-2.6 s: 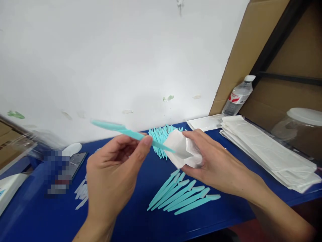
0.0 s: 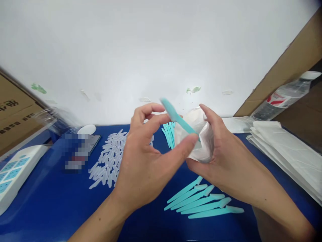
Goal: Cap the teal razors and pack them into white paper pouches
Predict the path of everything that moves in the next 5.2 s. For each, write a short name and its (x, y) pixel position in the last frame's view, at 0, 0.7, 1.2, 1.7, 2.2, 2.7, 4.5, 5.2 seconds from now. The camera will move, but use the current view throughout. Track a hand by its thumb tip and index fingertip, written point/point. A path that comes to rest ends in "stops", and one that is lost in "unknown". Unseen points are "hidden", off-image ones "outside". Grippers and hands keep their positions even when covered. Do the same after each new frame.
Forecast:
white paper pouch: (198, 138) (217, 127) (207, 136) (221, 128) (217, 132) (206, 138) (223, 129) (233, 132)
teal razor: (186, 190) (190, 182) (158, 84) hidden hidden hidden hidden hidden
teal razor: (185, 196) (185, 196) (185, 196) (185, 196) (188, 184) (162, 100) hidden hidden
teal razor: (193, 198) (193, 198) (193, 198) (193, 198) (193, 198) (193, 198) (212, 134) hidden
teal razor: (200, 202) (200, 202) (200, 202) (200, 202) (200, 202) (200, 202) (200, 202) (172, 174)
left hand: (185, 132)/(182, 122) (186, 184)/(186, 189) (175, 112)/(178, 117) (190, 188)/(191, 189) (182, 186)/(183, 190) (177, 116)/(169, 114) unknown
right hand: (187, 153)/(199, 105) (201, 147)/(222, 98) (198, 154)/(213, 101) (206, 149)/(231, 96) (206, 153)/(225, 98) (199, 156)/(217, 99) (208, 151)/(243, 91) (205, 141)/(244, 96)

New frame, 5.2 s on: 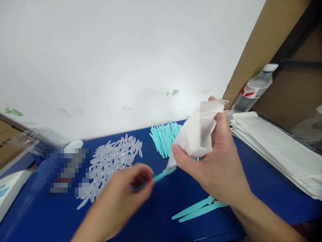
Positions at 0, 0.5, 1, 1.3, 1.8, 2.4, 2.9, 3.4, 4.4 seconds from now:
white paper pouch: (197, 132) (174, 139) (176, 131) (184, 129) (183, 127) (183, 128) (183, 129) (184, 127) (203, 92)
teal razor: (194, 208) (194, 208) (194, 208) (200, 203) (168, 169) hidden hidden hidden hidden
teal razor: (204, 211) (204, 211) (204, 211) (204, 211) (204, 211) (204, 211) (196, 209) (172, 113) hidden
left hand: (152, 181)/(157, 182) (125, 79)/(139, 71) (135, 155)/(141, 141) (202, 230)/(193, 207) (166, 184)/(166, 189) (153, 148)/(155, 130) (186, 218)/(189, 218) (172, 118)/(163, 103) (183, 99)/(184, 92)
right hand: (174, 143)/(204, 97) (160, 154)/(193, 106) (161, 146)/(196, 99) (165, 140)/(190, 100) (166, 140)/(185, 111) (167, 142)/(189, 106) (167, 144)/(188, 108) (163, 147)/(190, 104) (217, 99)/(212, 91)

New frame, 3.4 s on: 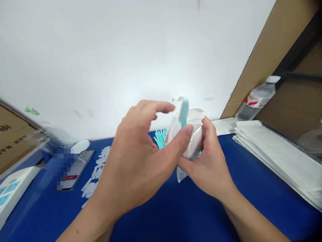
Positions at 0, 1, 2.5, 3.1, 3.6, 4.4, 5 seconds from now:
white paper pouch: (190, 133) (208, 100) (214, 124) stops
teal razor: hidden hidden (177, 144) (178, 140) (157, 164) (171, 161) (164, 165)
translucent razor cap: hidden hidden (139, 155) (134, 153) (142, 167) (146, 155) (145, 165)
left hand: (181, 125)/(174, 112) (188, 106)/(189, 100) (143, 156)/(141, 161) (138, 155)/(137, 159) (147, 164)/(148, 166) (145, 154)/(147, 158) (145, 162)/(147, 170)
right hand: (170, 150)/(195, 112) (221, 107)/(216, 99) (178, 146)/(179, 147) (180, 139)/(181, 144) (162, 168)/(158, 167) (170, 162)/(169, 166) (167, 168)/(162, 165)

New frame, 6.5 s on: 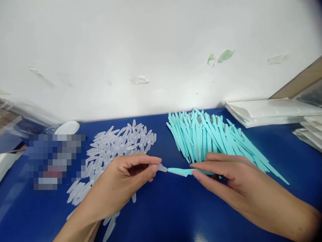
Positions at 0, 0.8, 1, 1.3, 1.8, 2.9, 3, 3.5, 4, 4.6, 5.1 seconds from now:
teal razor: (198, 173) (205, 204) (207, 203) (214, 208) (219, 213) stops
translucent razor cap: (161, 167) hidden hidden hidden (194, 215) stops
teal razor: hidden hidden hidden hidden (212, 138) (213, 130) (210, 140) (197, 165) (196, 167) (204, 197) (209, 199)
translucent razor cap: hidden hidden hidden hidden hidden (149, 143) (147, 150) (155, 154) (157, 158) (179, 196) (183, 199)
left hand: (158, 169)/(160, 165) (191, 203)/(200, 212) (194, 202)/(200, 211) (199, 209)/(204, 211) (161, 163)/(162, 159) (152, 150)/(150, 144) (149, 152)/(147, 148) (152, 150)/(149, 149) (156, 154)/(152, 155) (186, 195)/(188, 206) (190, 200)/(197, 203)
right hand: (194, 175)/(194, 182) (219, 168)/(249, 188) (233, 142)/(244, 154) (215, 137)/(221, 140) (214, 138)/(220, 143) (215, 141)/(219, 142) (213, 159)/(219, 158) (203, 175)/(216, 185) (206, 179)/(217, 188) (221, 196)/(238, 213) unknown

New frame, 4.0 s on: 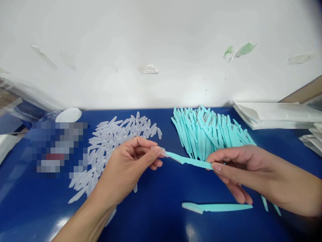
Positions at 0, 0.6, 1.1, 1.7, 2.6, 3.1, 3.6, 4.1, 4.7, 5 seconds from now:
teal razor: (199, 163) (206, 192) (210, 194) (214, 202) stops
translucent razor cap: (160, 152) (180, 190) (183, 194) (187, 199) stops
teal razor: hidden hidden hidden (216, 141) (207, 166) (208, 170) (214, 162) (212, 170) (212, 188) (213, 187)
translucent razor cap: hidden hidden hidden hidden (168, 157) (177, 171) (165, 160) (183, 171) (185, 181) (187, 186)
left hand: (161, 147)/(156, 148) (188, 189)/(188, 199) (191, 194)/(197, 197) (145, 141)/(143, 142) (162, 161)/(171, 157) (180, 175)/(185, 176) (160, 153)/(164, 155) (180, 166)/(182, 166) (188, 183)/(194, 187) (188, 185)/(198, 189)
right hand: (210, 175)/(221, 185) (222, 193)/(239, 210) unknown

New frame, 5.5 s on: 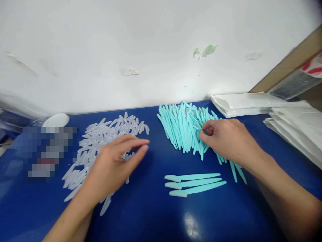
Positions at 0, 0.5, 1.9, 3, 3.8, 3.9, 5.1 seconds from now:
teal razor: (202, 132) (189, 139) (181, 155) (191, 154) (192, 164) (192, 164) (190, 169)
translucent razor cap: hidden (131, 138) (148, 142) (154, 147) (159, 159) (161, 163) hidden
left hand: (146, 148)/(150, 145) (137, 139)/(133, 141) (149, 136)/(145, 137) (150, 144)/(149, 141) (156, 156)/(158, 164) (161, 159)/(163, 169) (173, 174)/(183, 175)
right hand: (203, 133)/(205, 137) (189, 144)/(194, 147) (177, 160)/(178, 172) (192, 165)/(190, 170) (194, 170)/(195, 180) (192, 171)/(194, 181) (201, 131)/(203, 130)

